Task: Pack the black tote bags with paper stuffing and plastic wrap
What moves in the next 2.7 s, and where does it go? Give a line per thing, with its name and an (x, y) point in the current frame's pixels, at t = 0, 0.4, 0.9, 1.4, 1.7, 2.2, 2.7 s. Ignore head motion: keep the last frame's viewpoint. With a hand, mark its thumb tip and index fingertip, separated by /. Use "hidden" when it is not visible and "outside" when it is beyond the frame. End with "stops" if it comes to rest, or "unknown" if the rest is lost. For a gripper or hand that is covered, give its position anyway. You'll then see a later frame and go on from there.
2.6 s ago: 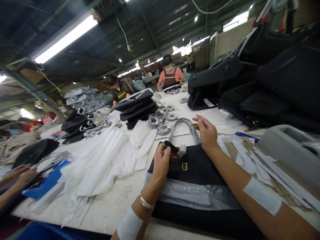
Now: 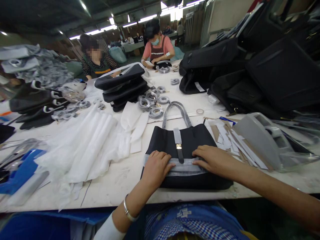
white foam strip: hidden hidden hidden hidden (138, 125) (138, 116) (296, 123)
clear plastic wrap band: (181, 167) (181, 167) (180, 154) (181, 157) stops
left hand: (174, 164)/(172, 158) (180, 161)/(174, 166) (171, 156)/(175, 144) (169, 169)/(170, 157) (142, 139)/(138, 131) (130, 131)/(135, 131) (202, 136)/(204, 133)
right hand: (194, 162)/(193, 158) (198, 171)/(195, 168) (194, 153)/(184, 144) (187, 172)/(178, 158) (187, 167)/(177, 157) (194, 154)/(189, 143) (268, 130)/(258, 134)

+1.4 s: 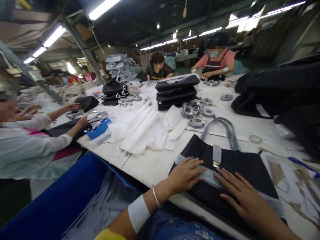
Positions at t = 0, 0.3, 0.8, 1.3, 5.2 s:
black tote bag: (225, 181) (221, 174) (223, 178) (229, 180) hidden
white foam strip: hidden (179, 127) (186, 120) outside hidden
left hand: (203, 179)/(206, 168) (179, 141)/(177, 133) (176, 129)/(178, 131) (255, 165)/(259, 163) unknown
right hand: (220, 194)/(215, 175) (227, 187)/(218, 171) (242, 177)/(236, 165) outside unknown

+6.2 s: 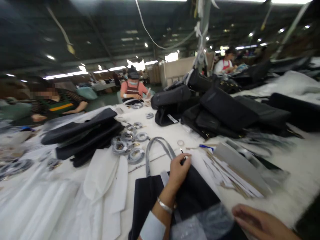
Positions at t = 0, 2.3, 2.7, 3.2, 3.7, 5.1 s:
black tote bag: (182, 207) (186, 221) (188, 217) (187, 216) (185, 220) outside
white foam strip: hidden (246, 224) (249, 234) (201, 170) (198, 172) (226, 217)
left hand: (190, 158)/(192, 155) (186, 155)/(187, 153) (187, 154)/(188, 153) (188, 155)/(188, 150) (198, 166)/(200, 162) (223, 194)/(223, 193)
right hand: (231, 213)/(226, 210) (236, 218)/(229, 214) (230, 217)/(236, 229) (198, 182)/(198, 174) (199, 177)/(197, 176) (247, 237)/(232, 218)

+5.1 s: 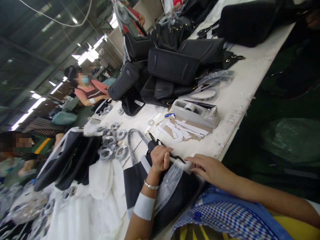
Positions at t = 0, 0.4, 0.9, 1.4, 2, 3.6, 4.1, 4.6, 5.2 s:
black tote bag: (162, 187) (161, 190) (155, 168) (150, 152) (161, 186) (143, 172) (147, 176) (154, 182) (150, 186)
white foam strip: (118, 185) (118, 185) (118, 185) (118, 185) (118, 185) (118, 185) (118, 185) (113, 179) (109, 186)
right hand: (192, 169)/(185, 162) (187, 171)/(178, 164) (193, 169)/(192, 168) (186, 169)/(186, 168) (183, 176)/(186, 177) (127, 168)/(132, 171) (130, 167)/(131, 171) (128, 167)/(128, 168) (117, 182)/(117, 176)

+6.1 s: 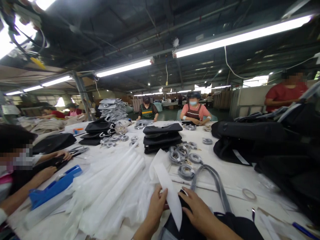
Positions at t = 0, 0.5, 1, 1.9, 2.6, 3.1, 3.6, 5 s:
black tote bag: (210, 228) (184, 200) (189, 199) outside outside outside outside outside
white foam strip: (169, 193) (156, 178) (157, 190) (158, 222) (156, 231) (157, 231) (161, 230) hidden
left hand: (168, 186)/(168, 185) (162, 183)/(156, 178) unknown
right hand: (185, 208)/(178, 192) (183, 206)/(178, 196) (180, 192)/(176, 192) (175, 221)/(176, 223) (172, 227)/(170, 228) (183, 225)/(177, 222) (184, 223)/(177, 221) outside/(206, 225)

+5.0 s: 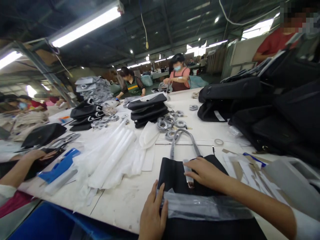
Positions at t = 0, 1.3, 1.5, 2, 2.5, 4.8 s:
black tote bag: (200, 200) (192, 181) (193, 180) (196, 179) (200, 177) (188, 171)
left hand: (163, 203)/(163, 185) (184, 138)/(182, 137) (185, 136)/(183, 135) (186, 128)/(184, 129) (176, 133)/(180, 131) (178, 140)/(183, 142)
right hand: (184, 175)/(181, 167) (170, 156)/(168, 152) (170, 158)/(166, 154) (170, 158)/(165, 154) (187, 136)/(181, 136) (183, 117)/(183, 121)

